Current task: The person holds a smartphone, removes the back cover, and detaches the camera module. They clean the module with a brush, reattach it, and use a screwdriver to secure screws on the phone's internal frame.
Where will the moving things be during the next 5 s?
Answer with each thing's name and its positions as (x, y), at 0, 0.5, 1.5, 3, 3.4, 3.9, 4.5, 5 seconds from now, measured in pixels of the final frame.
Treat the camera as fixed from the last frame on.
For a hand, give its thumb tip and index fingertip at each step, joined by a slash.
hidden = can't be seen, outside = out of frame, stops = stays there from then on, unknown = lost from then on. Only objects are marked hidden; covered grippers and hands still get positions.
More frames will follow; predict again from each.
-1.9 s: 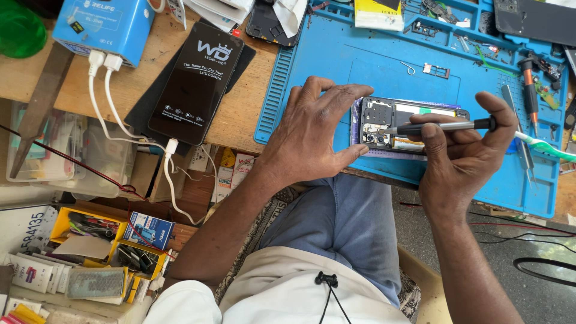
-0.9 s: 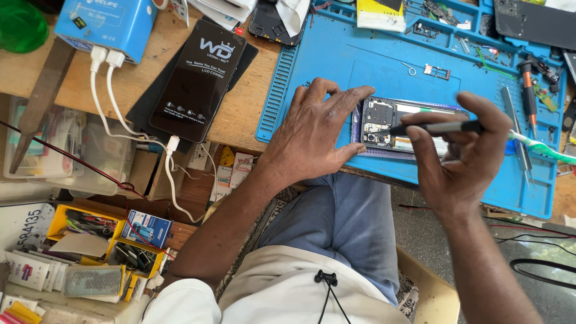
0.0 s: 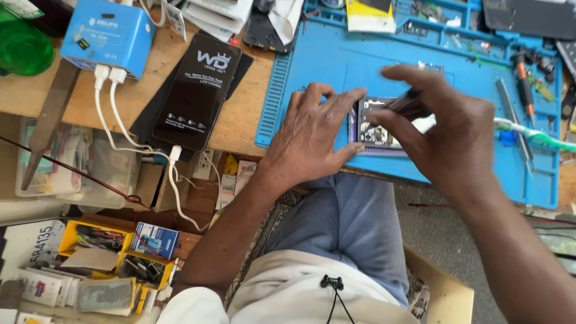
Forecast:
black and silver precision screwdriver: (396, 104) (400, 104) (400, 116) (435, 138) (432, 141) (433, 140) (429, 137) (400, 128)
left hand: (360, 154)/(360, 90) (363, 158)/(364, 88) (362, 158)/(359, 85) (338, 127)/(352, 91) (339, 130)/(353, 96) (355, 159)/(364, 94) (360, 158)/(363, 92) (358, 156)/(365, 109)
right hand: (375, 126)/(380, 76) (378, 119)/(395, 67) (383, 131)/(401, 81) (419, 140)/(470, 120) (416, 139)/(466, 122) (416, 139)/(467, 121) (406, 137)/(455, 111) (368, 135)/(391, 89)

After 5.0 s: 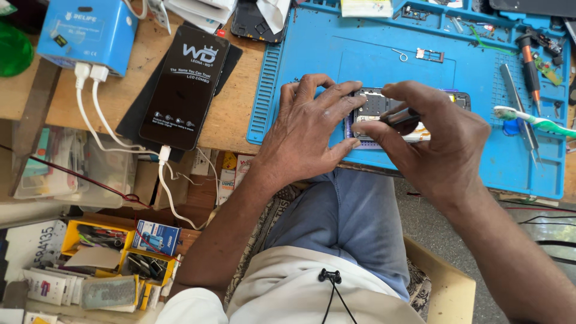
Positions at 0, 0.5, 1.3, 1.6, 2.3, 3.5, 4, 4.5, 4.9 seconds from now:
black and silver precision screwdriver: (396, 118) (389, 118) (397, 109) (394, 112) (347, 66) (354, 41) (378, 52) (407, 69) (412, 74)
left hand: (353, 147)/(361, 97) (353, 146)/(359, 99) (354, 150)/(361, 100) (353, 149)/(360, 97) (224, 66)/(235, 30) (290, 82)/(277, 34) (313, 87)/(294, 42) (330, 103)/(312, 51) (327, 99)/(310, 58)
right hand: (362, 125)/(386, 75) (363, 127)/(377, 76) (374, 129)/(387, 79) (382, 127)/(388, 80) (341, 68)/(367, 25) (349, 34)/outside (380, 43)/(418, 4) (405, 62)/(448, 27) (410, 68)/(455, 34)

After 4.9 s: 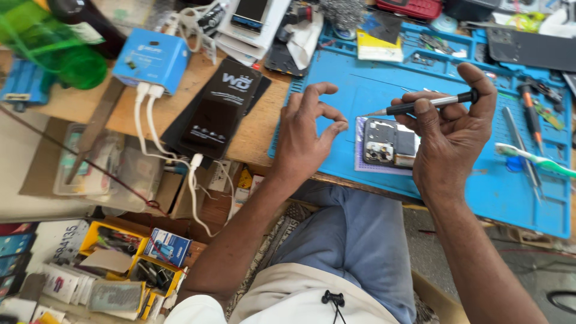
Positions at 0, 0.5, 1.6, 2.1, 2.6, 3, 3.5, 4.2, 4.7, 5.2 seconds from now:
black and silver precision screwdriver: (421, 105) (461, 148) (451, 142) (436, 124) (428, 132) (426, 129) (429, 124) (495, 109) (362, 81) (345, 80)
left hand: (346, 123)/(334, 88) (372, 160)/(378, 141) (377, 179)/(375, 117) (374, 172)/(372, 106) (375, 169)/(374, 101) (376, 170)/(372, 103) (375, 171)/(370, 105) (376, 169)/(366, 104) (243, 96)/(254, 67) (242, 98)/(253, 67)
right hand: (419, 100)/(458, 74) (457, 144)/(501, 128) (436, 139)/(474, 116) (403, 124)/(431, 78) (416, 138)/(439, 94) (411, 134)/(435, 89) (404, 131)/(428, 86) (464, 125)/(540, 82) (356, 81)/(385, 39) (339, 80)/(362, 38)

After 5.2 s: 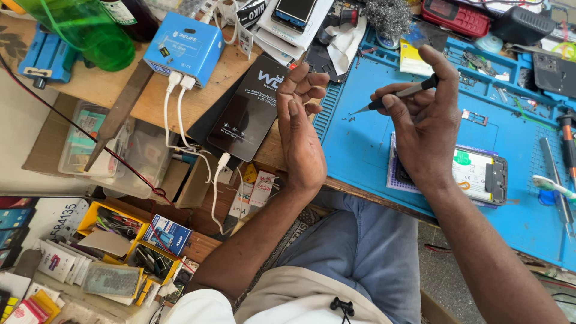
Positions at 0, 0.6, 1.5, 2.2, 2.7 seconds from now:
black and silver precision screwdriver: (397, 96) (489, 130) (484, 129) (468, 126) (467, 115)
left hand: (294, 103)/(306, 71) (410, 194)/(416, 113) (411, 193)/(413, 114) (406, 195)/(414, 113) (413, 193)/(418, 108)
right hand: (389, 95)/(425, 57) (481, 120)/(528, 105) (471, 122)/(519, 107) (450, 132)/(481, 92) (441, 121)/(473, 79)

